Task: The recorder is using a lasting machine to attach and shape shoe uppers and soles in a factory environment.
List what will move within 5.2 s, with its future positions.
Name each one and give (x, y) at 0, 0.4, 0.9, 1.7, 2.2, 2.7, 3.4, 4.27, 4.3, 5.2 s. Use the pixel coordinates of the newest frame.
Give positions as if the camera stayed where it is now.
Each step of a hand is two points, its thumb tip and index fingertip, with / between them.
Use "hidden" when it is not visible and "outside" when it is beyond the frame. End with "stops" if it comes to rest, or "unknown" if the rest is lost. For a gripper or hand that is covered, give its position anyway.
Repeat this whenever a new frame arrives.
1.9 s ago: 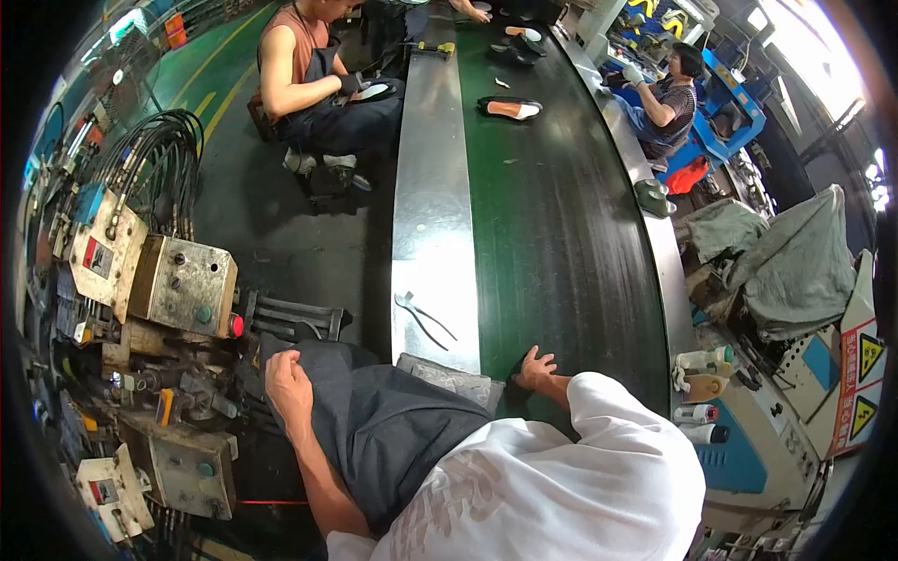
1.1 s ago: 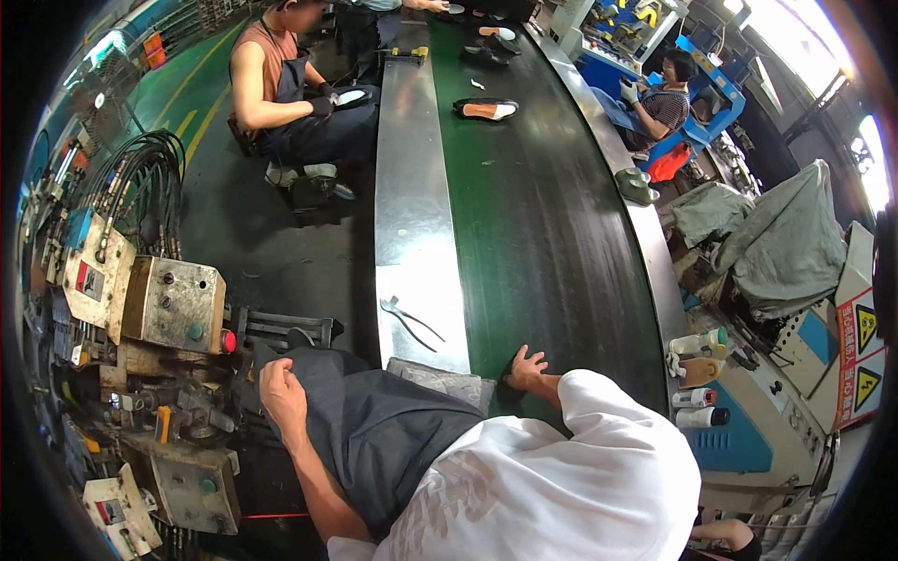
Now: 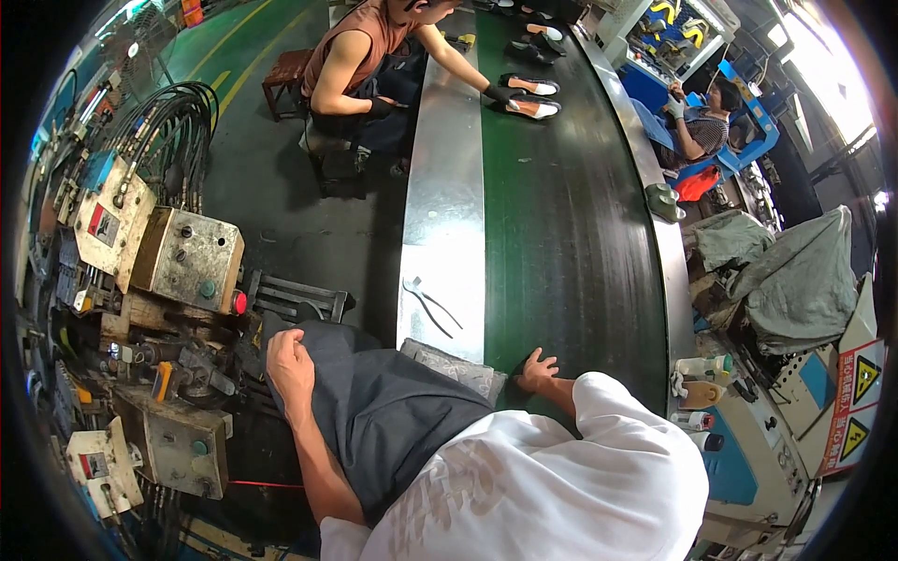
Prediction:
left hand: (295, 345)/(297, 336) (295, 343)/(297, 336) (291, 345)/(294, 335) (288, 349)/(293, 340) (289, 343)/(292, 333) (296, 339)/(300, 325) (318, 335)/(321, 326) (305, 343)/(308, 336) stops
right hand: (512, 381)/(543, 349) (512, 383)/(542, 350) (513, 368)/(532, 357) (505, 383)/(535, 357) (515, 382)/(527, 361) (512, 377)/(524, 354) (537, 364)/(563, 351) (408, 373)/(406, 365) stops

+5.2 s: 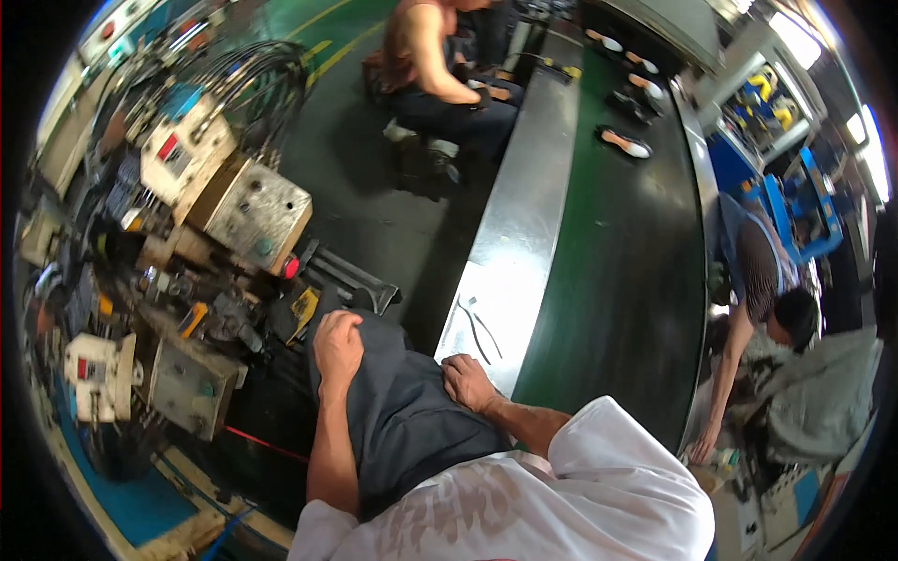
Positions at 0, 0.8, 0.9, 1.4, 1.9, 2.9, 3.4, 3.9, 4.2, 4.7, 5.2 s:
left hand: (352, 326)/(358, 320) (362, 379)/(332, 361) (352, 388)/(318, 375) (293, 424)/(284, 416) (121, 426)/(109, 431) (124, 419)/(115, 420) (115, 415)/(111, 420) (113, 422)/(112, 422) (113, 420)/(113, 424) (111, 420)/(112, 425) (110, 410)/(112, 410)
right hand: (445, 384)/(441, 369) (283, 323)/(291, 317) (288, 360)/(296, 346) (301, 360)/(308, 350) (299, 360)/(306, 353) (306, 366)/(308, 349) (296, 354)/(306, 349) stops

